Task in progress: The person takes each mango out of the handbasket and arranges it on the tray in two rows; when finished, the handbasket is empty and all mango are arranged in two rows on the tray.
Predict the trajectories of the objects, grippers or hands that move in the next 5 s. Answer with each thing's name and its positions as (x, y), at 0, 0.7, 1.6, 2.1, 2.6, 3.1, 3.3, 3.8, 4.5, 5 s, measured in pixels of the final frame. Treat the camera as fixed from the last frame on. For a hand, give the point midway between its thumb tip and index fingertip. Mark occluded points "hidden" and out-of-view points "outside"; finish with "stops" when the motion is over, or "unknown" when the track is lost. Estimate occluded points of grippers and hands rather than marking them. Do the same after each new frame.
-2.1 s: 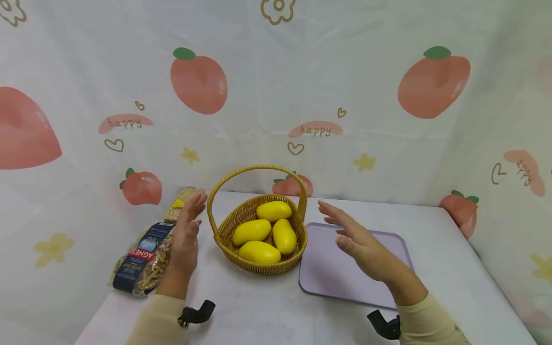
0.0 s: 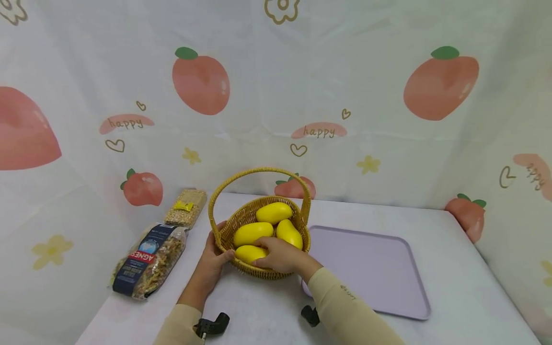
yellow mango: (254, 256) (259, 242) (314, 237) (347, 233) (350, 244) stops
right hand: (249, 257) (257, 243) (312, 238) (345, 235) (348, 244) (349, 244) (350, 242) (351, 242) (363, 226) (370, 215)

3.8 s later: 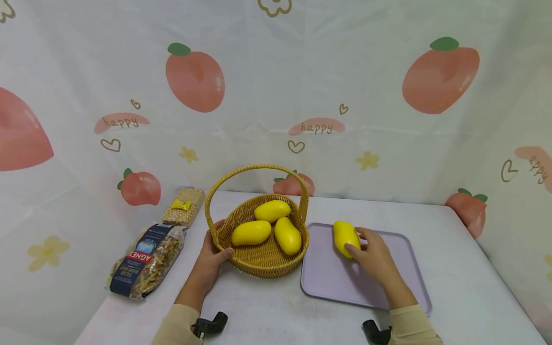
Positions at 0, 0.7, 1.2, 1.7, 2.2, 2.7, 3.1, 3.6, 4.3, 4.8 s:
yellow mango: (288, 236) (288, 236) (288, 236) (288, 236) (288, 236) (288, 236) (282, 230) (278, 230) (271, 228) (280, 231)
right hand: (350, 240) (361, 223) (368, 212) (350, 217) (314, 231) (279, 227) (271, 221) (273, 231) (269, 224) (277, 229)

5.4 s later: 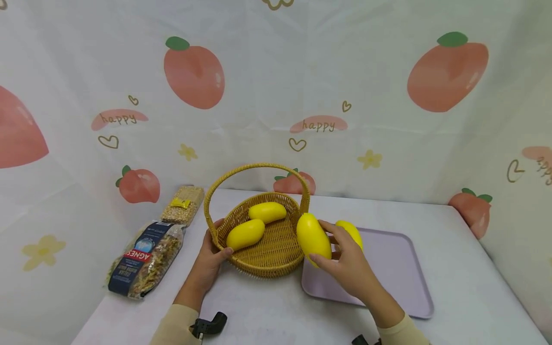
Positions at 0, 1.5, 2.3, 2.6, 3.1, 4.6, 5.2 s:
yellow mango: (313, 240) (384, 237) (388, 246) stops
right hand: (311, 240) (386, 235) (392, 240) (393, 240) (405, 225) (335, 236) (277, 236)

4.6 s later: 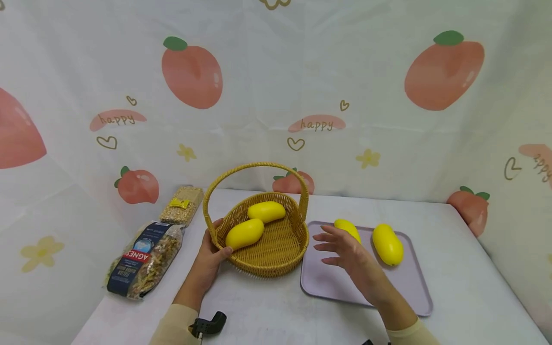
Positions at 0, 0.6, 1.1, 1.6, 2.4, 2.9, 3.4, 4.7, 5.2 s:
yellow mango: (245, 234) (245, 234) (245, 234) (244, 234) (240, 246) (243, 240) (250, 233) (316, 262) (339, 275)
right hand: (334, 234) (276, 235) (252, 225) (243, 228) (239, 247) (242, 240) (249, 232) (317, 264) (339, 275)

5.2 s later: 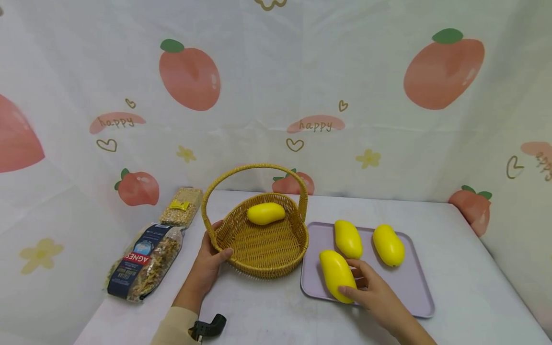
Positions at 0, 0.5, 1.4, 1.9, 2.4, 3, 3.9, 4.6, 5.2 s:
right hand: (339, 276) (342, 277) (349, 275) (360, 263) (363, 250) (334, 231) (280, 212) (257, 211) (253, 221)

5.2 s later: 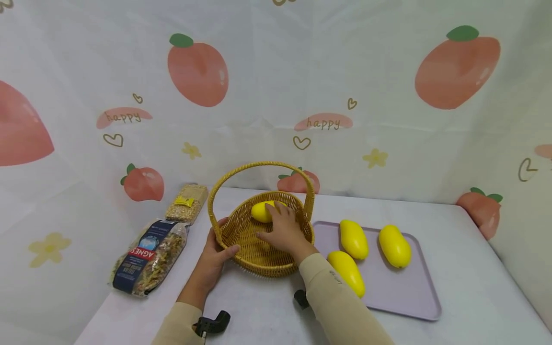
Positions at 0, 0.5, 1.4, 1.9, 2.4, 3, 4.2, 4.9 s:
yellow mango: (267, 212) (262, 223) (254, 237) (257, 219) (258, 215) (270, 225) (334, 256) (380, 266)
right hand: (258, 219) (258, 224) (250, 239) (255, 220) (257, 217) (267, 227) (333, 259) (379, 266)

